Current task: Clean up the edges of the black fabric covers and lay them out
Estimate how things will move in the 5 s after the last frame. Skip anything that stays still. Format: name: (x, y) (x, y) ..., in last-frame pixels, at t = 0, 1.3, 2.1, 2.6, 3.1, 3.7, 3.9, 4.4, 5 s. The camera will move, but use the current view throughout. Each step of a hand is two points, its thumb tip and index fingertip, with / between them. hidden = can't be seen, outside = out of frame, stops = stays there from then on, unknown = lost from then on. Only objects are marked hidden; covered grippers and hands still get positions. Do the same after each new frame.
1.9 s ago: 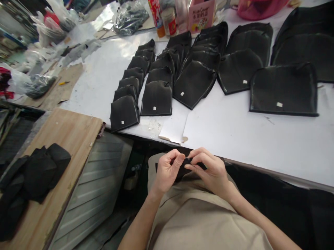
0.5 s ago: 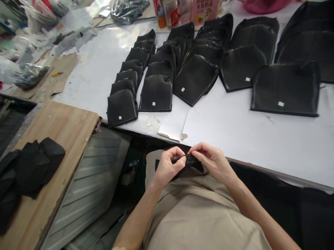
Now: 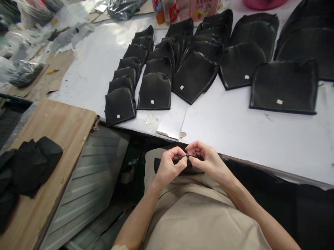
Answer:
black fabric cover: (183, 167) (183, 167) (176, 160) (175, 161) (179, 162) (177, 163) (176, 163) (176, 161) (177, 159)
left hand: (186, 157)/(184, 162) (184, 151)/(181, 161) (168, 150)/(167, 154) (162, 149)/(161, 152) (160, 148)/(160, 151) (159, 149)/(159, 153) (157, 148)/(157, 153) (156, 150)/(157, 155) (169, 156)/(167, 151)
right hand: (190, 159)/(187, 151) (190, 158)/(196, 161) (190, 156)/(190, 156) (190, 151)/(194, 157) (188, 151)/(195, 156) (192, 150)/(200, 157) (194, 152)/(199, 156) (193, 149)/(201, 153) (183, 151)/(191, 155)

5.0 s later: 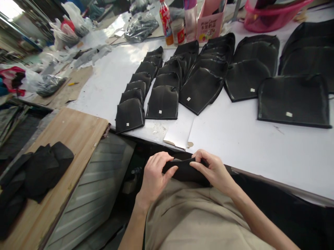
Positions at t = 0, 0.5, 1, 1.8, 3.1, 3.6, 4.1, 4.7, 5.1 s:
black fabric cover: (185, 170) (187, 174) (185, 177) (187, 179) (187, 182) (187, 180) (185, 181) (182, 178) (180, 178)
left hand: (176, 166)/(174, 161) (186, 166)/(183, 169) (187, 161)/(185, 166) (191, 166)/(186, 169) (189, 167)/(187, 170) (190, 163)/(188, 168) (193, 170)/(187, 172) (179, 164)/(172, 170) (177, 162)/(175, 170)
right hand: (191, 161)/(199, 166) (191, 169)/(197, 169) (189, 169)/(193, 172) (191, 165)/(192, 160) (194, 176)/(194, 173) (196, 165)/(198, 170) (195, 165)/(196, 168) (194, 171)/(198, 173) (191, 166)/(195, 171)

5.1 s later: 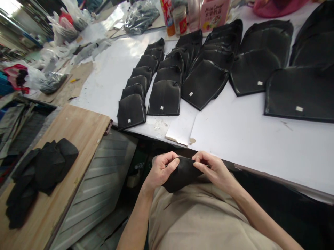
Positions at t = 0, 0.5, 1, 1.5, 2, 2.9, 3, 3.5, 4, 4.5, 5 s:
black fabric cover: (182, 174) (182, 177) (183, 178) (184, 179) (189, 181) (186, 182) (186, 181) (186, 179) (186, 182) (184, 181) (179, 178)
left hand: (179, 158)/(177, 167) (181, 161)/(178, 169) (183, 160)/(183, 167) (185, 160)/(179, 170) (186, 164)/(182, 172) (185, 163)/(184, 170) (185, 162)/(183, 170) (184, 161)/(182, 169) (186, 163)/(186, 171) (185, 162)/(180, 172) (176, 161)/(172, 169)

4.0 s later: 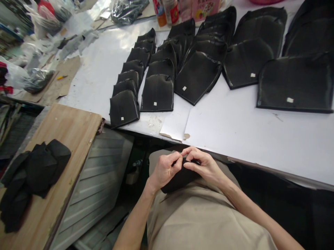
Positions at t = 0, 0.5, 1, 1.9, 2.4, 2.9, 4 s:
black fabric cover: (181, 176) (178, 176) (173, 173) (172, 168) (174, 170) (175, 173) (179, 168)
left hand: (181, 158)/(180, 166) (179, 157)/(175, 167) (170, 157)/(166, 165) (160, 154)/(158, 163) (164, 157)/(163, 166) (168, 161)/(166, 169) (156, 153)/(153, 163)
right hand: (184, 163)/(189, 165) (184, 159)/(190, 164) (185, 159)/(188, 162) (182, 157)/(181, 156) (179, 161)/(181, 157) (176, 170)/(183, 165) (197, 146)/(201, 148)

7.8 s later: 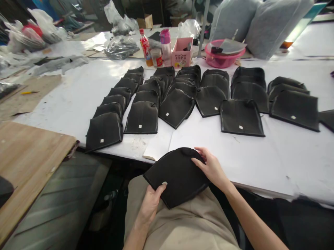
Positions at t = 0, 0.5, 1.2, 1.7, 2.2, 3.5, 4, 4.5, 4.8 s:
black fabric cover: (177, 176) (171, 184) (164, 180) (161, 182) (169, 177) (177, 190) (165, 185) (168, 186) (168, 185)
left hand: (165, 182)/(162, 171) (154, 180)/(153, 171) (146, 179)/(145, 171) (141, 182)/(138, 173) unknown
right hand: (194, 158)/(195, 151) (186, 160)/(187, 164) (187, 172)/(187, 173) (191, 174)/(187, 169) (182, 176)/(187, 176) (183, 170)/(179, 167) (196, 180)/(186, 161) (186, 164)/(188, 169) (186, 165)/(189, 168)

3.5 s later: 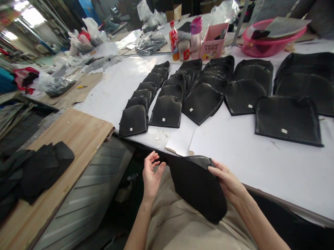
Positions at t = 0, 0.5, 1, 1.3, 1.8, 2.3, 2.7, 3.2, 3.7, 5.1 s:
black fabric cover: (198, 185) (187, 178) (189, 180) (189, 179) (188, 179) (188, 178) (190, 180) (192, 184) stops
right hand: (207, 168)/(202, 164) (223, 180)/(210, 159) (210, 163)/(211, 168) (210, 163)/(213, 167) (206, 165)/(208, 169) (206, 164)/(208, 168) (207, 164)/(210, 168) (196, 174)/(205, 175) (196, 178)/(203, 180) (195, 178)/(197, 183)

